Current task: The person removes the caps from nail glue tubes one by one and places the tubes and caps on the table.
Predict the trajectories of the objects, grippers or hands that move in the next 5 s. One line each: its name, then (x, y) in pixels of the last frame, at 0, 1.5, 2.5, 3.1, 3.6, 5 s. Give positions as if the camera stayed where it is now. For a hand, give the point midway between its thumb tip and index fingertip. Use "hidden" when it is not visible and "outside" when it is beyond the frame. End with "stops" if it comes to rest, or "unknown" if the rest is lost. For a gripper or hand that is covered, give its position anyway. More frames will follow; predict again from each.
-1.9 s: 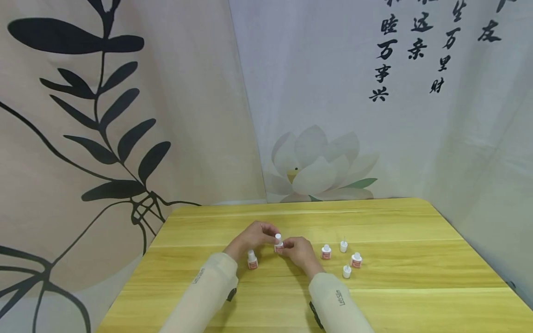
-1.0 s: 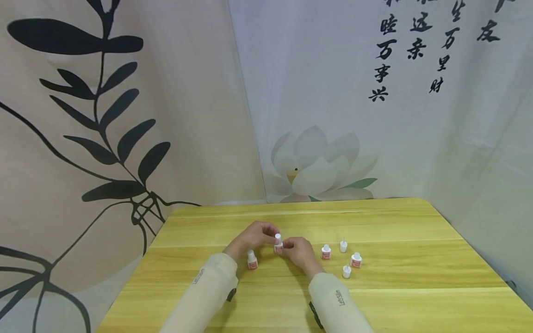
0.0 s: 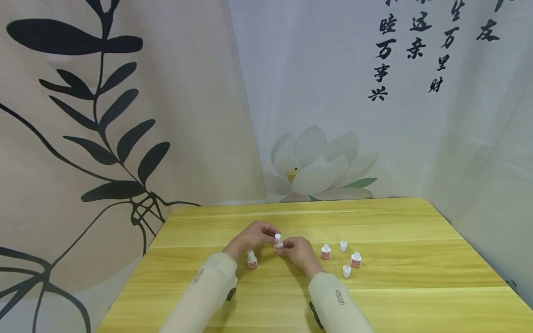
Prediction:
white glue cap with brush: (277, 238) (278, 238) (276, 232) (273, 230) (271, 230) (267, 230)
left hand: (274, 238) (274, 238) (273, 233) (271, 230) (268, 230) (263, 231)

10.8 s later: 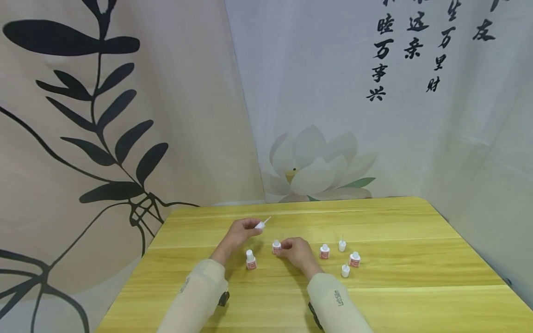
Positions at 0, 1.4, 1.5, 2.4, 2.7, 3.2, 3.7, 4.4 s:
white glue cap with brush: (261, 226) (260, 225) (260, 225) (260, 226) (259, 226) (257, 227) (254, 230) (252, 238)
left hand: (257, 227) (257, 228) (257, 228) (256, 228) (256, 228) (255, 230) (251, 232) (249, 240)

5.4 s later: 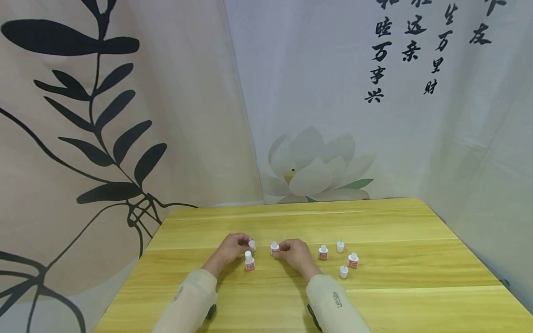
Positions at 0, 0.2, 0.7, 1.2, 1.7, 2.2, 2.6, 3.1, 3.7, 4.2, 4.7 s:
left hand: (249, 246) (249, 247) (247, 248) (242, 243) (233, 247) (239, 257) (244, 262) stops
right hand: (270, 252) (270, 252) (270, 252) (273, 251) (274, 241) (251, 245) (245, 249) (244, 248) (245, 249) (242, 253) (241, 255)

